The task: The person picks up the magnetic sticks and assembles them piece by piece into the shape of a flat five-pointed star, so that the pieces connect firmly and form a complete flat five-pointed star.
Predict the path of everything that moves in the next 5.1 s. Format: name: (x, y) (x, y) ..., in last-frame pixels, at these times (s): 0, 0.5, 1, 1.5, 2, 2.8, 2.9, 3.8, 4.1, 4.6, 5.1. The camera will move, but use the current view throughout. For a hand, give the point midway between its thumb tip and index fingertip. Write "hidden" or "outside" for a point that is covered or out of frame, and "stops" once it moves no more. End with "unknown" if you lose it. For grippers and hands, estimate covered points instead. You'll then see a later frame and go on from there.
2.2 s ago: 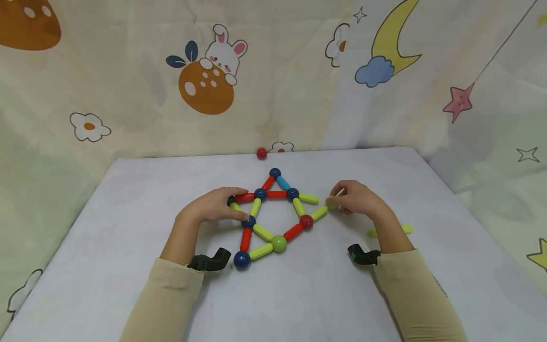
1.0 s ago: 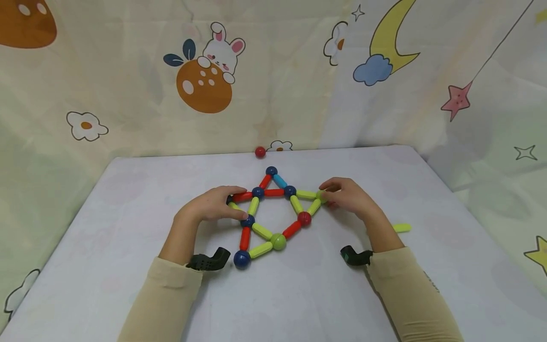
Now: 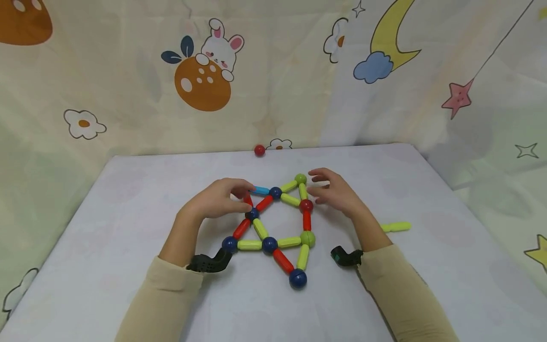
green magnetic ball: (301, 179) (289, 173) (280, 171) (274, 170) stops
lime green magnetic stick: (385, 228) (385, 228) (385, 228) (385, 228) (385, 228) (371, 216) (369, 214) (314, 191) (308, 191) stops
right hand: (309, 185) (301, 197) (299, 192) (308, 190) (366, 209) (374, 221) (372, 219) (318, 194) (311, 193) (314, 194) (346, 197)

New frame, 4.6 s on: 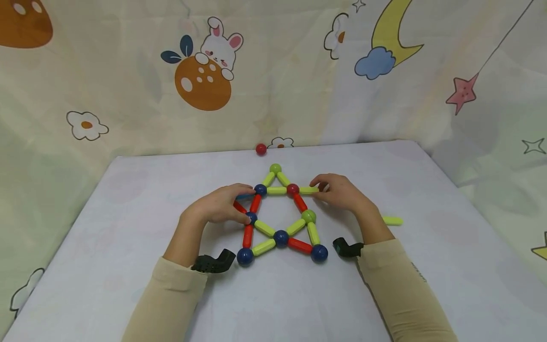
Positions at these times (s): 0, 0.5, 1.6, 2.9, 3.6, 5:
lime green magnetic stick: (392, 220) (392, 220) (358, 207) (320, 207) stops
right hand: (315, 192) (348, 195) (358, 208) (324, 200) (319, 178) (258, 150)

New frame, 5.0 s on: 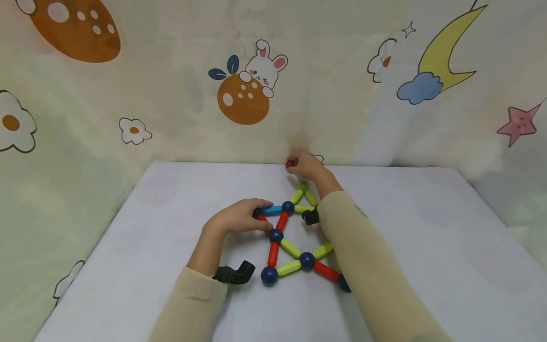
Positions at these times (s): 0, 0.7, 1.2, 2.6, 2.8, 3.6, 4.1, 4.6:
red magnetic ball: (291, 164) (297, 163) (315, 162) (361, 216) (359, 216) (358, 216) (359, 218) (360, 211)
right hand: (289, 165) (296, 163) (314, 159) (359, 213) (357, 214) (357, 222) (358, 221) (360, 216)

